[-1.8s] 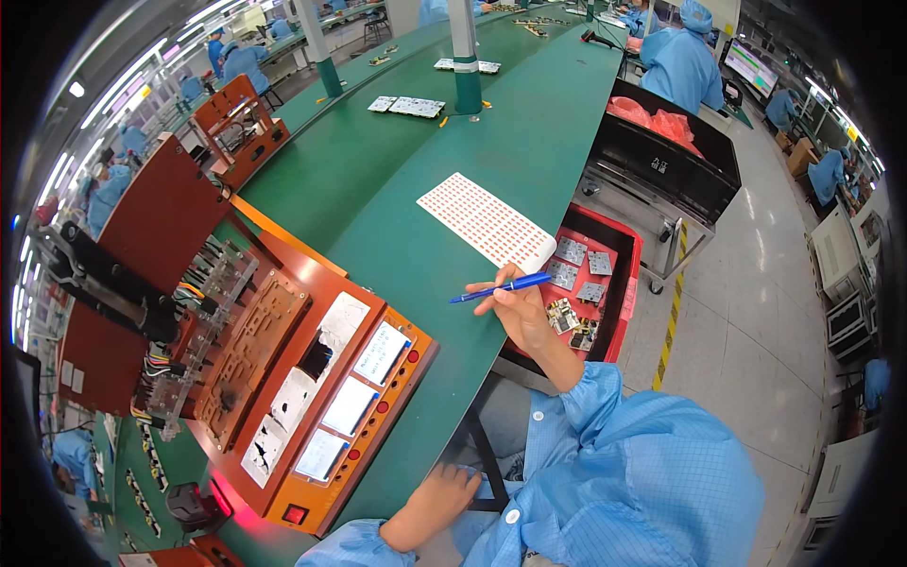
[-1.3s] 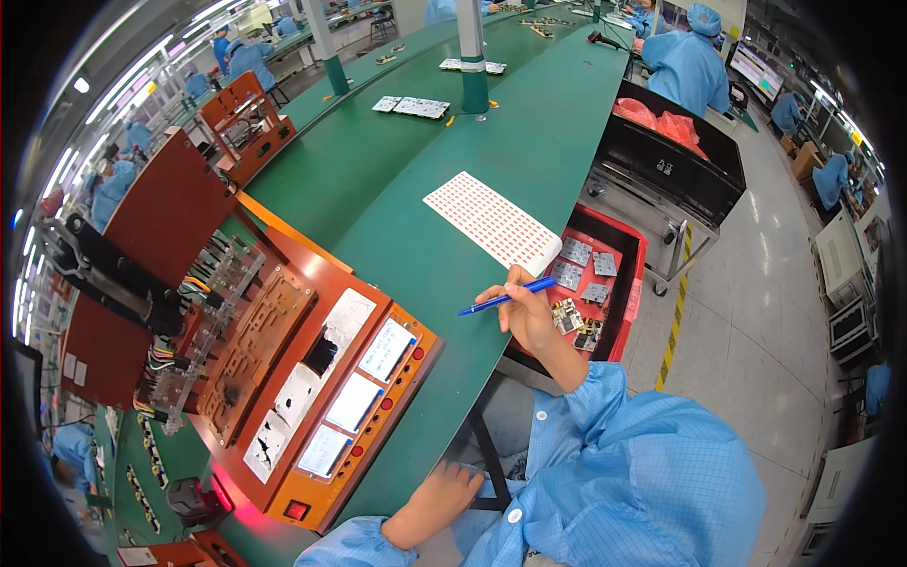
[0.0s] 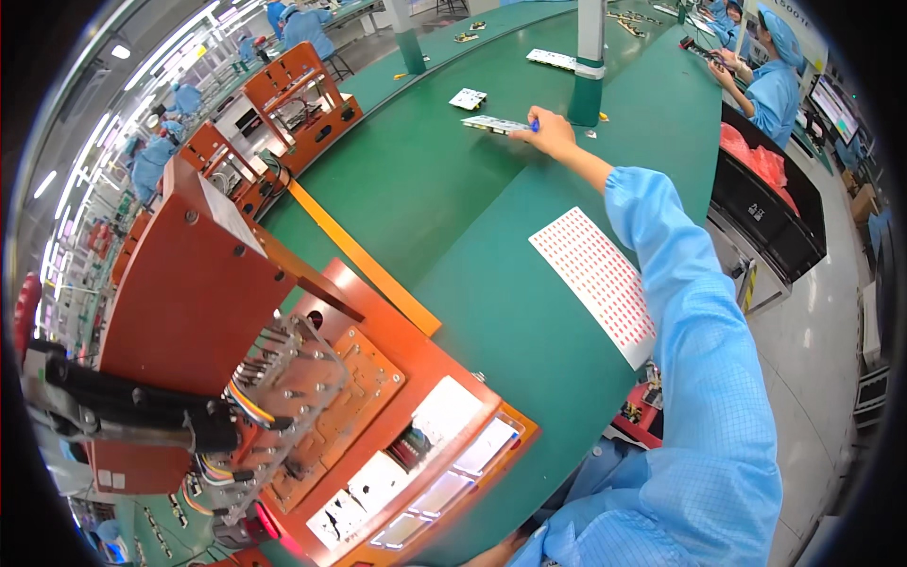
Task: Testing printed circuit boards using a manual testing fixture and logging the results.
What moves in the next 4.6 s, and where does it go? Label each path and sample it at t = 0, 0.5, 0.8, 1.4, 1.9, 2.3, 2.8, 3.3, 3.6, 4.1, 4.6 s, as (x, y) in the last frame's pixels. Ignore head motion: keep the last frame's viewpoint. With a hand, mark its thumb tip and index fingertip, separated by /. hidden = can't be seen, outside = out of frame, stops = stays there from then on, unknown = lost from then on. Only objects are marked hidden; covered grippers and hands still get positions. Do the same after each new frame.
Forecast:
blue marker pen: (536, 125) (647, 337) (572, 469) (577, 456) (624, 425) (622, 402) (534, 232) (455, 121) (458, 111) (485, 148) (590, 285)
long circuit board: (496, 125) (527, 411) outside (295, 472) (289, 440) (295, 438) (289, 442) (306, 474) (309, 464) (315, 432) (310, 430)
short circuit board: (468, 99) (468, 99) (468, 99) (468, 99) (468, 99) (468, 99) (468, 99) (468, 99) (442, 118) (429, 175) (527, 317)
left hand: (508, 531)/(523, 517) (469, 546)/(466, 546) (406, 548)/(408, 549) (297, 498)/(254, 472) (285, 472)/(252, 447) (289, 473)/(248, 448) (279, 485)/(247, 474) (295, 513)/(253, 495) (298, 505)/(253, 490) (307, 477)/(273, 477) (299, 462)/(280, 466)
right hand: (514, 136)/(534, 127) (616, 361)/(564, 365) (535, 504)/(555, 493) (556, 463)/(561, 450) (610, 424)/(612, 423) (602, 407)/(609, 402) (503, 248)/(522, 239) (441, 133)/(453, 113) (446, 121)/(457, 109) (459, 167)/(478, 153) (571, 321)/(584, 291)

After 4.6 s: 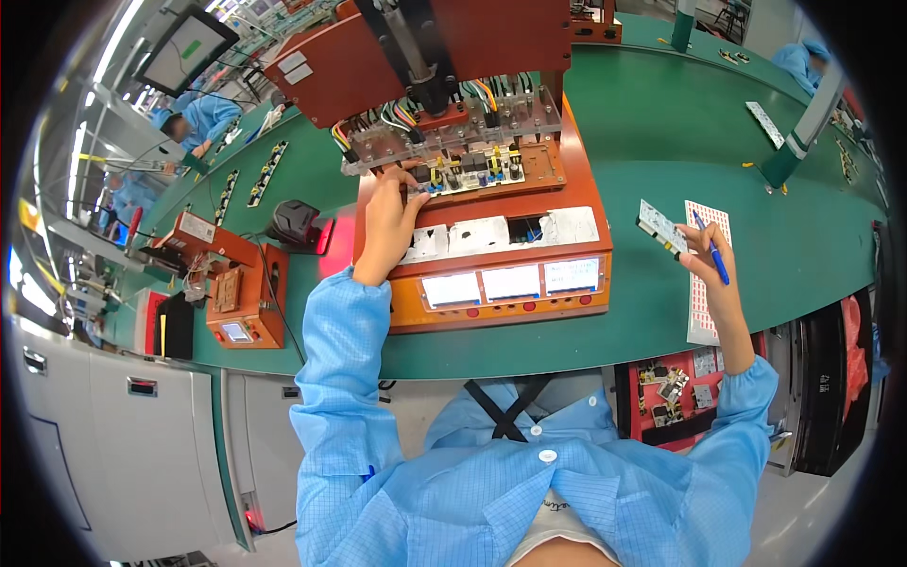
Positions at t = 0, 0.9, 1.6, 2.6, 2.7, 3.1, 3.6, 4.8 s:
blue marker pen: (711, 247) (705, 283) (640, 311) (608, 340) (627, 350) (654, 347) (639, 167) (637, 192)
long circuit board: (465, 173) (495, 159) (491, 166) (491, 166) (491, 166) (491, 166) (491, 166) hidden
short circuit board: (662, 228) (658, 267) (558, 325) (397, 183) (413, 178) (408, 180) (408, 180) hidden
left hand: (424, 194)/(408, 185) (452, 181)/(438, 173) (516, 356)/(525, 285) (376, 186)/(373, 171) (390, 181)/(386, 169) (354, 181)/(356, 170) outside (429, 26)/(417, 62)
right hand: (684, 257)/(704, 249) (674, 298)/(696, 283) (609, 307)/(590, 310) (604, 325)/(598, 345) (628, 336)/(619, 354) (654, 332)/(642, 346) (633, 160)/(632, 173) (621, 176)/(624, 185)

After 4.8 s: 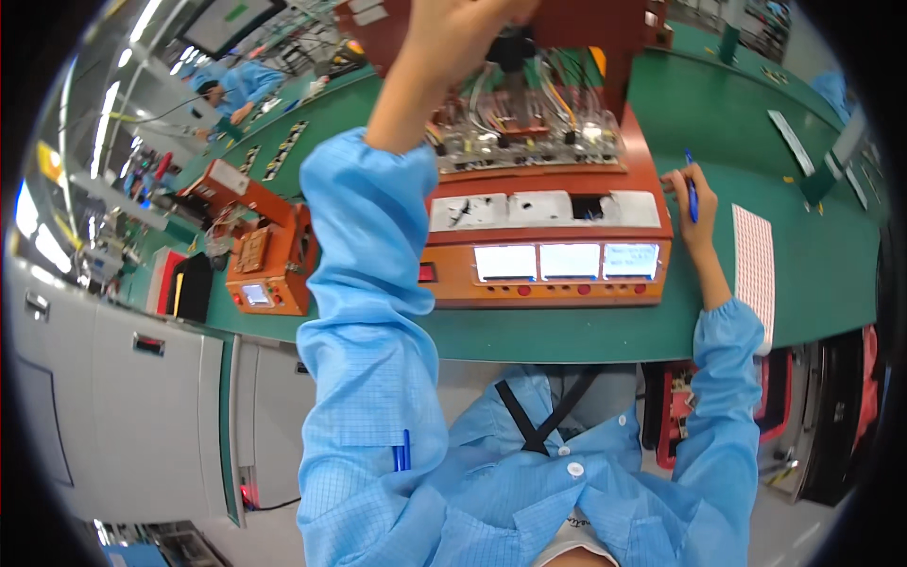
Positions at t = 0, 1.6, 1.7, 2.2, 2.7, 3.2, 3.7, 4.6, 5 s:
blue marker pen: (692, 190) (678, 156) (675, 159) (678, 171) (677, 168) stops
left hand: outside/(520, 6) outside outside outside unknown
right hand: (677, 172)/(678, 182) (679, 178)/(678, 146) stops

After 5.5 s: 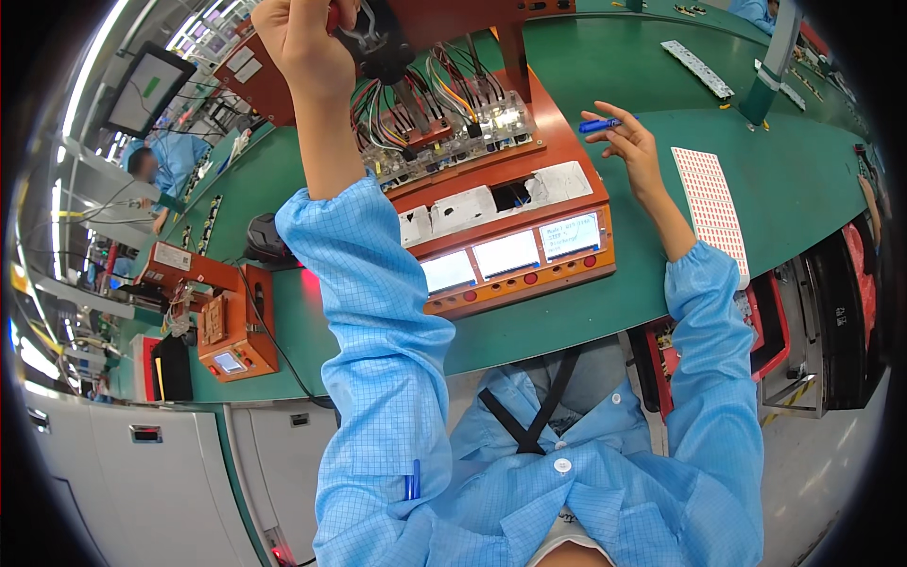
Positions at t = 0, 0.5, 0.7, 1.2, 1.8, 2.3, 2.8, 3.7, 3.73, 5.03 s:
blue marker pen: (601, 125) (600, 120) (600, 118) (599, 122) (597, 120) (637, 141) (535, 450) (519, 486) (520, 486) (532, 484)

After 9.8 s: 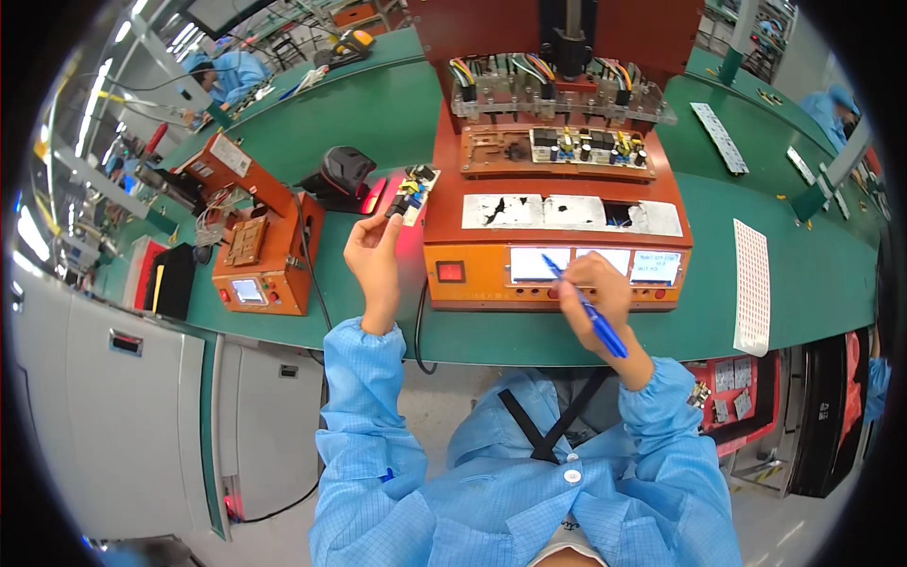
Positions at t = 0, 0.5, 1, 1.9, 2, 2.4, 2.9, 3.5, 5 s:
blue marker pen: (585, 306) (634, 325) (690, 301) (731, 228) (736, 231) (722, 227) (715, 228) (702, 225) (488, 338)
long circuit board: (588, 147) (588, 147) (588, 147) (588, 147) (588, 147) (588, 147) (582, 147) (574, 149) (461, 228)
short circuit board: (412, 194) (381, 197) (393, 191) hidden hidden hidden hidden hidden (434, 111)
left hand: (399, 217)/(390, 215) (369, 211)/(365, 216) (374, 204)/(377, 210) (411, 125)/(417, 121) (427, 130)/(430, 128) (518, 160)/(514, 135) (526, 136)/(517, 124) (515, 147)/(505, 142) (435, 282)/(418, 278)
right hand: (568, 284)/(570, 282) (621, 302)/(625, 301) (682, 275)/(683, 275) (728, 204)/(724, 205) (729, 204)/(726, 204) (716, 201)/(713, 201) (708, 201)/(704, 202) (698, 203)/(696, 204) (468, 321)/(476, 317)

